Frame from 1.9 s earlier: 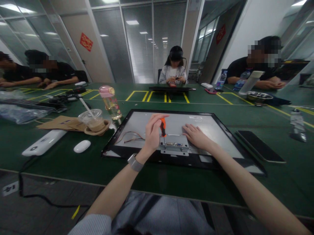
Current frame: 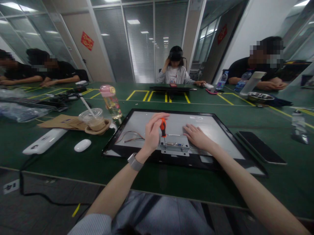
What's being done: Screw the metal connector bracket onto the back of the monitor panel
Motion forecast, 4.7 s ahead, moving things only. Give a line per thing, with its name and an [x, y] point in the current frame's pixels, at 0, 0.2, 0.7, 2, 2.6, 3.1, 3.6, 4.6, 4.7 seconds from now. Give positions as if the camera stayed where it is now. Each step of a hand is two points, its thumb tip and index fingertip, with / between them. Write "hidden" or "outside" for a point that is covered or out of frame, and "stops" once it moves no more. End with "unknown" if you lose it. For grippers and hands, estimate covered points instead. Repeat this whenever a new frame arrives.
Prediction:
left hand: [161, 118]/[170, 118] [167, 120]/[170, 116] [163, 120]/[170, 116] [158, 119]/[169, 119] [169, 124]/[175, 120] [165, 122]/[173, 118] [163, 120]/[170, 117] [166, 120]/[171, 117] [168, 122]/[170, 118]

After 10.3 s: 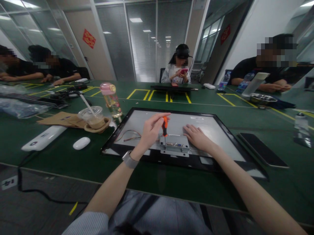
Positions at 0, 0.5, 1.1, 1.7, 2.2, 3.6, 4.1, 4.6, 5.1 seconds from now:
orange and black screwdriver: [164, 129] [164, 131] [168, 128] [179, 134] stops
left hand: [164, 119]/[171, 116] [167, 121]/[171, 117] [167, 120]/[166, 112] [182, 131]/[181, 122] [176, 125]/[181, 120] [176, 126]/[180, 120] [175, 125]/[183, 120] [175, 126]/[183, 121] [176, 126]/[177, 121]

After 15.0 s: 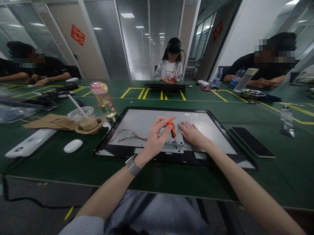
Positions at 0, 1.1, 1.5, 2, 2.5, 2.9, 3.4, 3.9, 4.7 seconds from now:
orange and black screwdriver: [173, 133] [172, 132] [173, 133] [172, 132] [173, 132] [172, 132] [173, 132] [174, 132] [159, 127]
left hand: [172, 126]/[177, 119] [171, 126]/[176, 119] [172, 125]/[177, 121] [171, 126]/[178, 119] [171, 126]/[179, 119] [170, 125]/[177, 119] [172, 126]/[176, 116] [175, 129]/[178, 117] [165, 122]/[161, 114]

